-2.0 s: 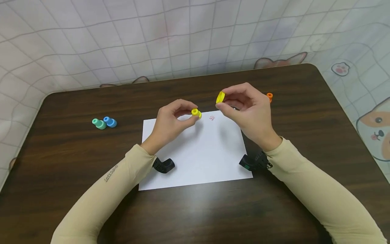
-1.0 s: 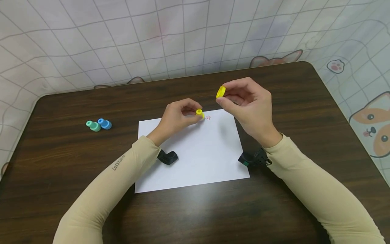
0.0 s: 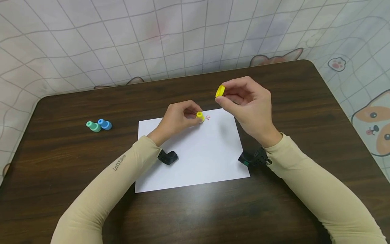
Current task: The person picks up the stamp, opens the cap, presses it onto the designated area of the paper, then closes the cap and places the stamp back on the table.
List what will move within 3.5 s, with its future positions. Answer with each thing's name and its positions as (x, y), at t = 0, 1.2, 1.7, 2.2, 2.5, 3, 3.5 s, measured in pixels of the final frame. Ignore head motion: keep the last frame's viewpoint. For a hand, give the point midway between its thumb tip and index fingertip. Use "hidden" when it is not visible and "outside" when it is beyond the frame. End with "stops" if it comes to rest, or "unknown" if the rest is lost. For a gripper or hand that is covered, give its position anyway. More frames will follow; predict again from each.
yellow stamp: (200, 117) (200, 116) (200, 116) (197, 108) (189, 104) (180, 109) (182, 114)
yellow stamp cap: (220, 91) (220, 91) (222, 89) (223, 89) (222, 91) (213, 100) (203, 113)
left hand: (200, 117) (200, 117) (200, 117) (198, 109) (190, 105) (180, 110) (179, 114)
right hand: (220, 95) (220, 95) (222, 93) (223, 92) (221, 94) (213, 104) (203, 116)

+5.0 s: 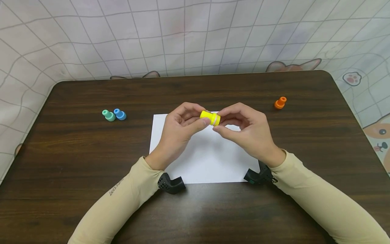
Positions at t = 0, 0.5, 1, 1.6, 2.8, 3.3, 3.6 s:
yellow stamp: (208, 117) (208, 117) (209, 118) (209, 118) (216, 126) (219, 125) (221, 122)
yellow stamp cap: (217, 121) (217, 121) (217, 120) (217, 120) (224, 127) (226, 126) (229, 124)
left hand: (205, 117) (206, 118) (206, 118) (206, 118) (213, 127) (211, 125) (206, 120)

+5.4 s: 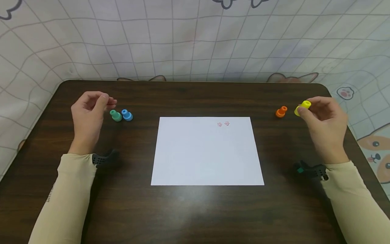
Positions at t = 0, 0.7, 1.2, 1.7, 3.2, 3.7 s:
yellow stamp: (303, 107) (303, 109) (298, 109) (294, 110) stops
yellow stamp cap: (299, 112) (299, 114) (294, 113) (290, 114) stops
left hand: (112, 97) (109, 103) (117, 111) (119, 114) (118, 113) (115, 111)
right hand: (298, 106) (298, 108) (293, 108) (289, 110) (288, 111) (293, 108)

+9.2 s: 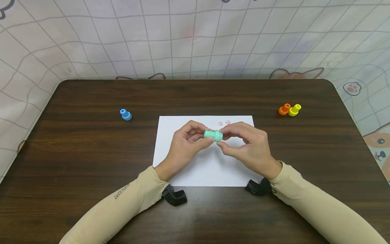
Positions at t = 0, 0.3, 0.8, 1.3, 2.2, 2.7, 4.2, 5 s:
mint green stamp: (212, 136) (212, 136) (212, 136) (212, 137) (211, 134) (211, 134) (211, 134) (205, 122)
mint green stamp cap: (220, 137) (220, 137) (220, 138) (220, 138) (219, 135) (220, 134) (220, 135) (235, 128)
left hand: (209, 134) (209, 135) (209, 136) (209, 136) (207, 136) (207, 136) (207, 134) (203, 122)
right hand: (218, 139) (218, 139) (218, 139) (218, 138) (219, 137) (218, 135) (218, 137) (233, 130)

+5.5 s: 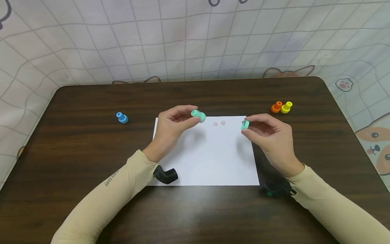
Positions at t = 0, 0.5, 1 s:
mint green stamp: (199, 115) (202, 116) (206, 120)
mint green stamp cap: (245, 125) (254, 128) (255, 128)
left hand: (198, 115) (202, 116) (207, 120)
right hand: (242, 127) (250, 129) (252, 130)

